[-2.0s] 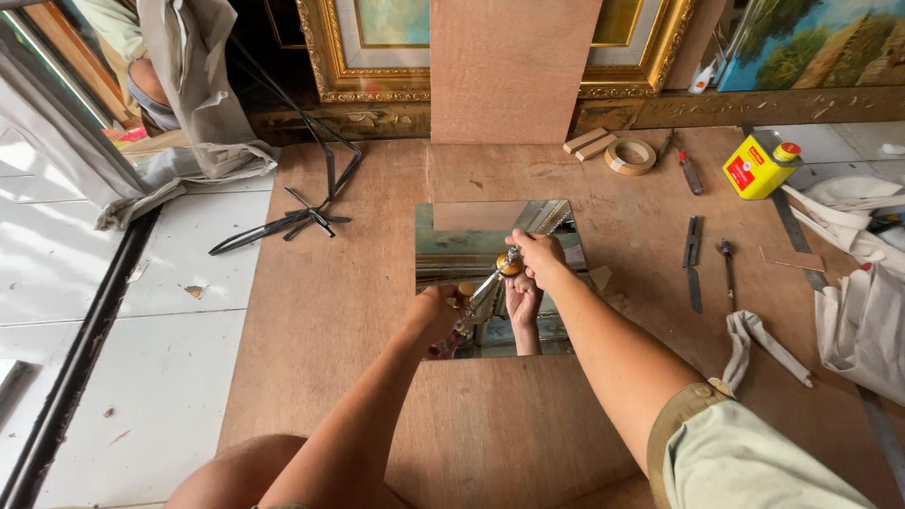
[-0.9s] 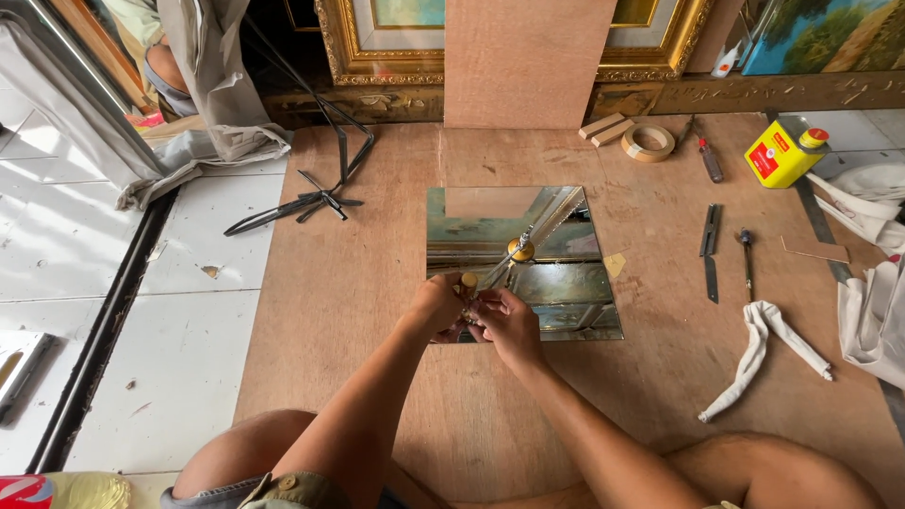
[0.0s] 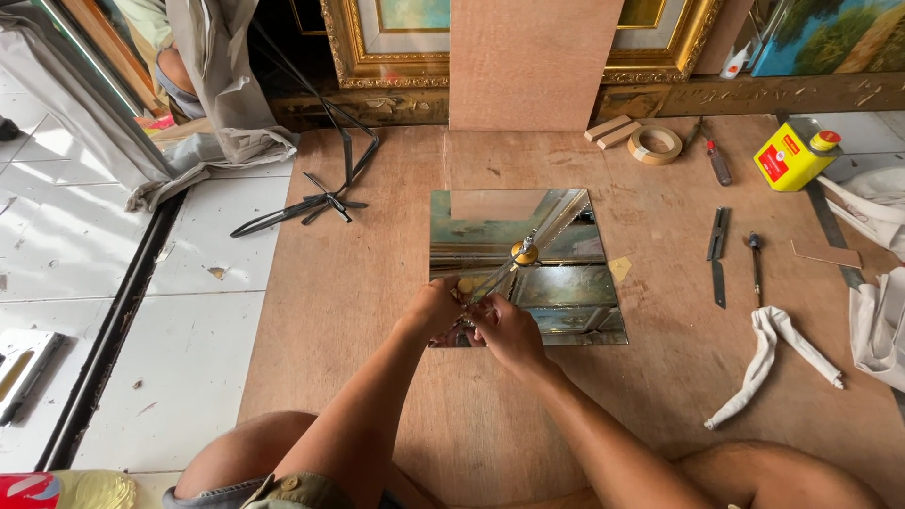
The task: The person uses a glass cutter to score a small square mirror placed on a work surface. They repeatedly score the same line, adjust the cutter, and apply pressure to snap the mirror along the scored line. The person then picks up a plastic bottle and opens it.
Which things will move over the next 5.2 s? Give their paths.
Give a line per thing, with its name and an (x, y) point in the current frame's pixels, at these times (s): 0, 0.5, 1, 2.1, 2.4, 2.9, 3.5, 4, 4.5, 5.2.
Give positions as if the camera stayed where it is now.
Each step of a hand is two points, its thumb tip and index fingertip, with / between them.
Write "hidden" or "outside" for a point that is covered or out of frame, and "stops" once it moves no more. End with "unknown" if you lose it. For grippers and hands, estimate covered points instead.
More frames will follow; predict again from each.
circular glass cutter with brass suction cup: (495, 281) (492, 281) (464, 251) (468, 255) (472, 275) (520, 305) (532, 311) (531, 307) (580, 272) (577, 263)
left hand: (469, 309)/(469, 288) (453, 314)/(459, 285) (416, 252)/(424, 247) (398, 262)/(412, 258) (415, 322)/(414, 312) (555, 418)/(504, 387) (576, 468)/(539, 394) (525, 387)/(512, 365) (503, 344)/(488, 334) (500, 308)/(493, 287)
right hand: (463, 309)/(474, 314) (466, 310)/(474, 319) (474, 314)/(476, 327) (541, 234)/(545, 236) (582, 273)/(585, 271) (638, 287)/(638, 291) (542, 378)/(550, 380) (533, 372)/(545, 369) (624, 299)/(628, 289) (572, 236)/(573, 237)

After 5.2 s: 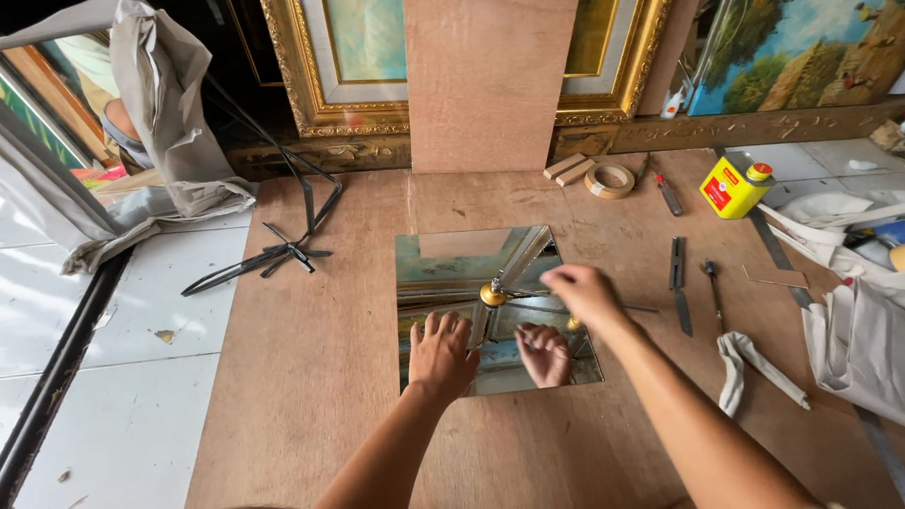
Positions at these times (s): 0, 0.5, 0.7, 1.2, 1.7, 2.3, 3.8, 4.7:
circular glass cutter with brass suction cup: (549, 304) (556, 299) (557, 300) (562, 299) (560, 300) (552, 296) (547, 300) (544, 285)
left hand: (476, 355)/(467, 333) (486, 362)/(475, 330) (487, 362)/(476, 329) (499, 318)/(481, 289) (495, 310)/(486, 287) (490, 308)/(481, 292) (488, 319)/(477, 291) (446, 416)/(465, 415)
right hand: (542, 277)/(543, 278) (496, 272)/(500, 272) (496, 273)/(500, 272) (508, 306)/(505, 283) (509, 299)/(502, 294) (502, 286)/(491, 278) (529, 242)/(526, 240) (594, 277)/(582, 277)

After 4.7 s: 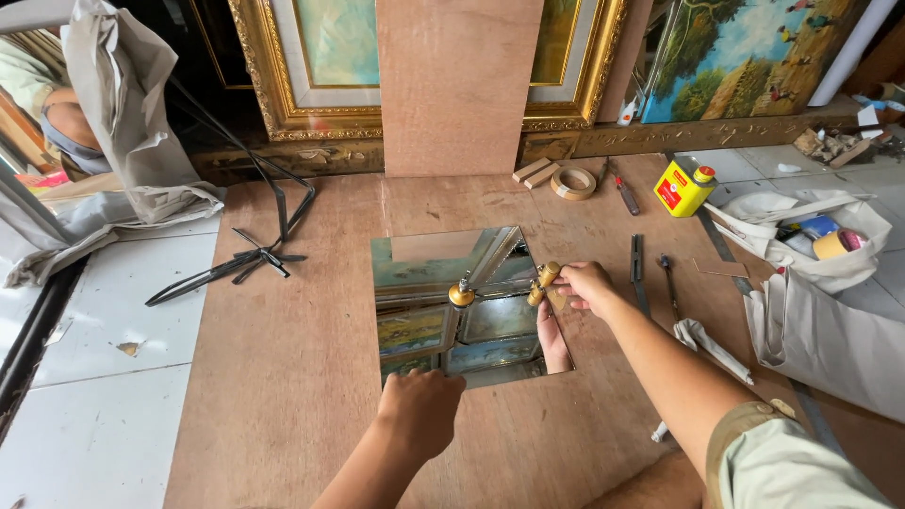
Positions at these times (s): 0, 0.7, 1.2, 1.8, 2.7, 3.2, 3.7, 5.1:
left hand: (429, 407)/(447, 405) (452, 406)/(447, 396) (459, 399)/(452, 386) (455, 383)/(449, 383) (458, 388)/(449, 384) (452, 388)/(447, 381) (450, 393)/(438, 355) (444, 398)/(439, 353)
right hand: (563, 270)/(552, 271) (539, 271)/(543, 261) (536, 281)/(540, 268) (530, 264)/(546, 266) (531, 254)/(539, 272) (530, 272)/(540, 278) (527, 272)/(537, 278) (546, 284)/(544, 269)

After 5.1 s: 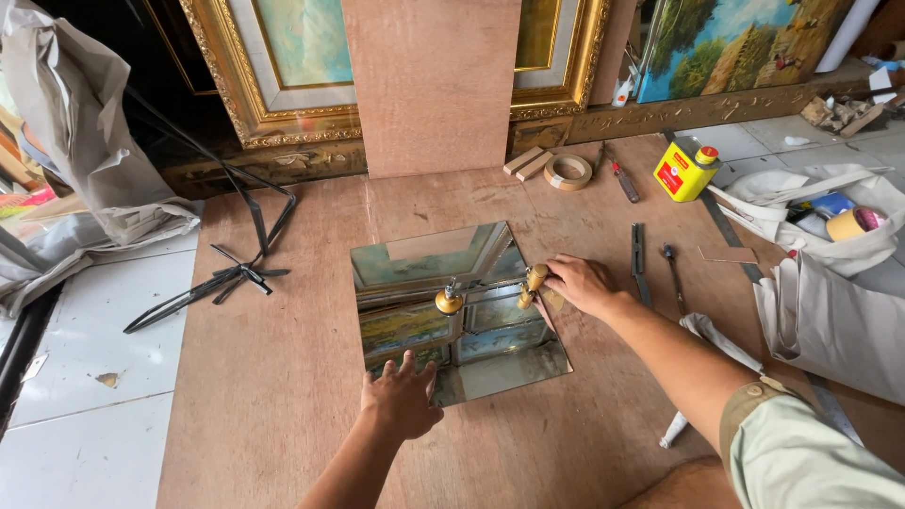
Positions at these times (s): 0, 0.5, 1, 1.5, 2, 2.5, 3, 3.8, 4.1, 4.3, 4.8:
left hand: (441, 412)/(434, 363) (437, 382)/(426, 356) (441, 337)/(431, 308) (441, 336)/(432, 307) (442, 337)/(434, 306) (445, 320)/(434, 299) (445, 314)/(436, 296) (448, 309)/(437, 294) (449, 310)/(435, 295) (450, 309)/(435, 297) (449, 306)/(439, 301)
right hand: (545, 281)/(542, 265) (595, 275)/(591, 269) (444, 281)/(457, 278) (445, 286)/(448, 284) (441, 289)/(440, 283) (450, 300)/(451, 288) (449, 299)/(453, 291) (451, 297)/(453, 290) (450, 297)/(453, 291) (451, 296)/(452, 291) (443, 264)/(442, 289)

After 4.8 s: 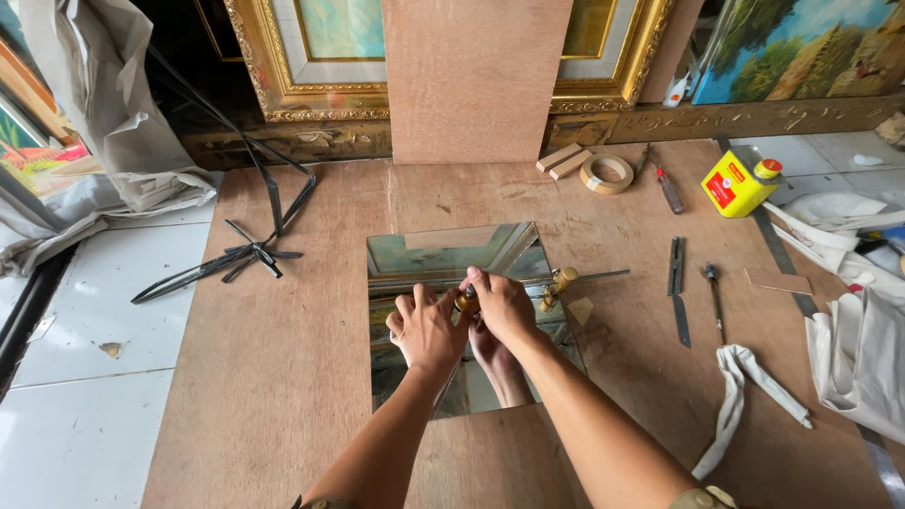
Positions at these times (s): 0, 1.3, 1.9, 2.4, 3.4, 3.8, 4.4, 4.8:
circular glass cutter with brass suction cup: (533, 284) (525, 293) (525, 293) (520, 287) (463, 248) (452, 252) stops
left hand: (469, 309)/(459, 302) (375, 353)/(376, 388) (383, 304)/(349, 301) (388, 264)/(361, 264) (320, 240)/(306, 246) (447, 328)/(442, 308) (470, 319)/(462, 307) (466, 320)/(460, 304)
right hand: (467, 265)/(463, 290) (576, 349)/(578, 346) (597, 353)/(594, 345) (579, 270)/(565, 260) (479, 218)/(476, 217) (478, 260)/(475, 274) (462, 297)/(464, 289) (491, 255)/(479, 264)

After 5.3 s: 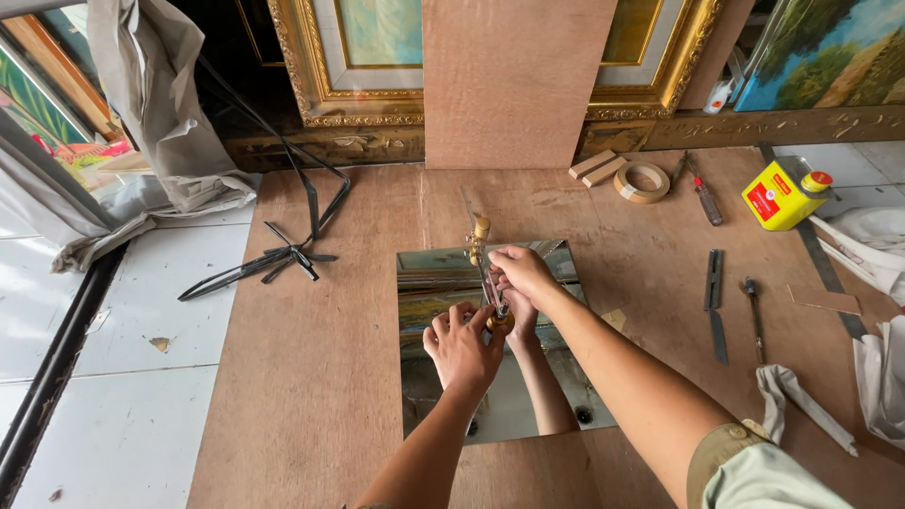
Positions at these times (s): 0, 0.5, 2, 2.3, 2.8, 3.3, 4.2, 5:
circular glass cutter with brass suction cup: (485, 269) (485, 271) (486, 274) (488, 277) (489, 279) (491, 280) (418, 328) (440, 371)
left hand: (502, 332)/(493, 314) (503, 335)/(487, 314) (506, 342)/(492, 323) (508, 341)/(493, 324) (506, 343)/(493, 327) (503, 356)/(489, 320) (248, 326)/(236, 303) (392, 412)/(386, 398)
right hand: (488, 254)/(493, 255) (478, 280)/(481, 283) (482, 290)/(483, 294) (513, 283)/(503, 293) (500, 300)/(496, 310) (503, 294)/(507, 296) (472, 319)/(457, 314) (518, 348)/(491, 338)

